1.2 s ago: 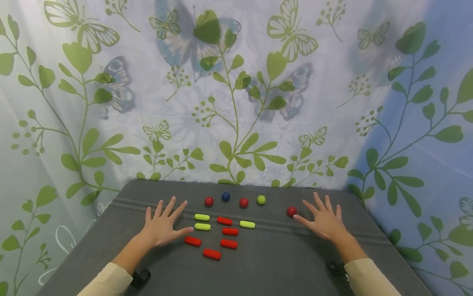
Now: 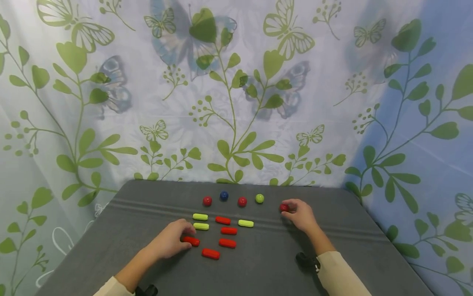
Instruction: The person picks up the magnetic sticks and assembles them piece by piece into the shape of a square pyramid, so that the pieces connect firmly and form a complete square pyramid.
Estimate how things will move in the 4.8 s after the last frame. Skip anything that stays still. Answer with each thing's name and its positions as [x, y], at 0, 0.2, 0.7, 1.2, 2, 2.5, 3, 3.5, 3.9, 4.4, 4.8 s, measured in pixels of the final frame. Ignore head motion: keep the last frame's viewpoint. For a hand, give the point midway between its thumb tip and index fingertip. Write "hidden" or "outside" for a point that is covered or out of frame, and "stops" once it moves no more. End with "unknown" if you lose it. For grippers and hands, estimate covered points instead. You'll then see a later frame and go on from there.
red magnetic ball: [284, 209] [284, 209] [285, 211] [285, 221] [283, 239] [281, 251] [280, 256] [281, 254] [282, 248] stops
red magnetic stick: [191, 241] [191, 241] [192, 240] [200, 239] [243, 245] [257, 250] [266, 255] [266, 253] [268, 246] stops
left hand: [196, 243] [194, 244] [195, 244] [205, 243] [248, 249] [263, 253] [269, 259] [260, 231] [251, 204] [248, 199] [248, 200]
right hand: [287, 209] [286, 209] [287, 211] [287, 222] [285, 239] [283, 251] [283, 257] [284, 256] [284, 249] stops

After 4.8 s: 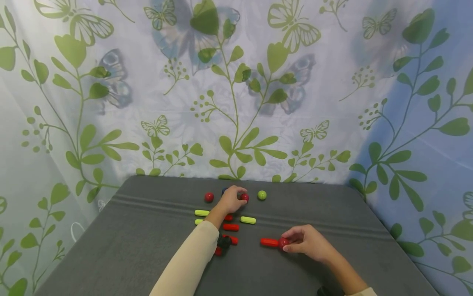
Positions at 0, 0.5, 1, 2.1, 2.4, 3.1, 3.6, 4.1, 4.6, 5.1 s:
red magnetic ball: [285, 244] [284, 244] [284, 243] [285, 243] [285, 244] [283, 246] [287, 252] [290, 258] [294, 264] [288, 268]
red magnetic stick: [270, 243] [269, 242] [269, 242] [270, 241] [271, 242] [268, 244] [267, 244] [268, 246] [283, 248] [283, 249]
red magnetic ball: [245, 198] [244, 200] [247, 202] [251, 229] [252, 237] [254, 242] [253, 243] [256, 241] [275, 237] [279, 237]
red magnetic stick: [217, 252] [217, 252] [217, 252] [217, 252] hidden hidden hidden [214, 250] [214, 250] [229, 246]
left hand: [250, 197] [250, 201] [253, 203] [258, 232] [258, 240] [259, 245] [245, 243] [222, 255] [220, 255] [236, 250]
right hand: [287, 245] [287, 244] [287, 244] [287, 244] [288, 244] [286, 246] [276, 243] [273, 248] [284, 250] [285, 250]

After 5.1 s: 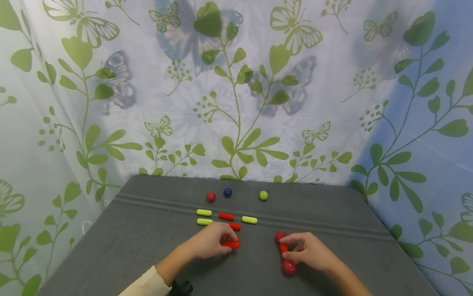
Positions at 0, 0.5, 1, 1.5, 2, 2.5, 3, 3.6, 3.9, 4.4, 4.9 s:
red magnetic ball: [289, 267] [287, 266] [286, 266] [284, 265] [282, 264] [282, 264] [283, 261] stops
red magnetic stick: [231, 244] [246, 240] [255, 237] [259, 234] [262, 233] stops
green magnetic ball: [263, 196] [263, 196] [263, 196] [263, 196] [263, 196] [263, 196] [263, 196] [264, 195] [264, 195] [263, 201] [264, 208]
left hand: [237, 249] [253, 244] [262, 241] [266, 237] [269, 235] [271, 229] [267, 199] [269, 194] [269, 197] [270, 203] [271, 210]

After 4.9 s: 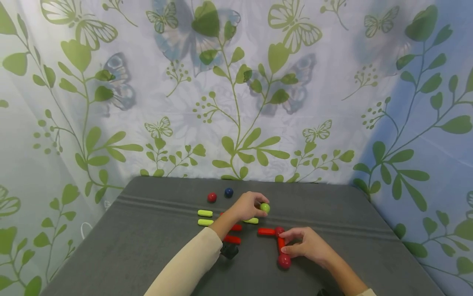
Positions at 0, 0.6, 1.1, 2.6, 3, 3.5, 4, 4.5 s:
red magnetic ball: [285, 261] [288, 263] [289, 262] [283, 269] [262, 265] [254, 265] stops
red magnetic stick: [282, 244] [285, 246] [286, 246] [285, 253] [275, 260] [270, 266] stops
red magnetic ball: [279, 232] [284, 233] [283, 234] [286, 239] [286, 252] [285, 267] stops
red magnetic stick: [266, 232] [270, 233] [270, 233] [274, 236] [277, 241] [280, 250] stops
green magnetic ball: [265, 208] [256, 224] [256, 231] [259, 231] [269, 229] [276, 236] stops
left hand: [272, 210] [264, 226] [263, 235] [271, 268] [269, 269] [262, 270] [247, 246] [235, 240]
right hand: [285, 244] [289, 245] [289, 245] [288, 243] [289, 255] [289, 260] [286, 241] [281, 235]

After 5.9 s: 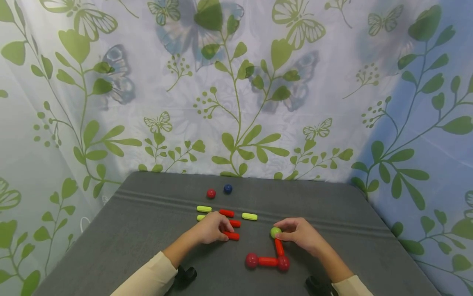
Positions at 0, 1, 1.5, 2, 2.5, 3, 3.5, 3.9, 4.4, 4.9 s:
red magnetic stick: [231, 235] [250, 231] [260, 232] stops
left hand: [233, 238] [254, 235] [264, 235] [265, 235] [264, 233] [247, 197] [239, 185] [236, 187] stops

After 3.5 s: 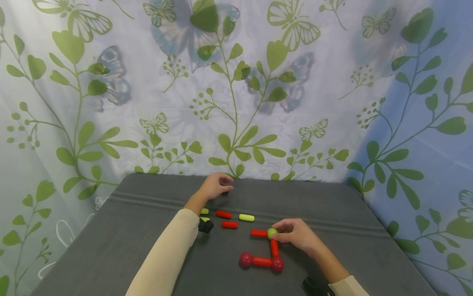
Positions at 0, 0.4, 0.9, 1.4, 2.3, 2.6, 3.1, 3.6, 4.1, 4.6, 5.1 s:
blue magnetic ball: hidden hidden [225, 189] [227, 189] [240, 202] [242, 214] [244, 230] stops
left hand: [236, 186] [233, 188] [230, 191] [233, 190] [245, 204] [247, 217] [248, 232] [250, 235] [248, 235] [238, 226] [236, 226]

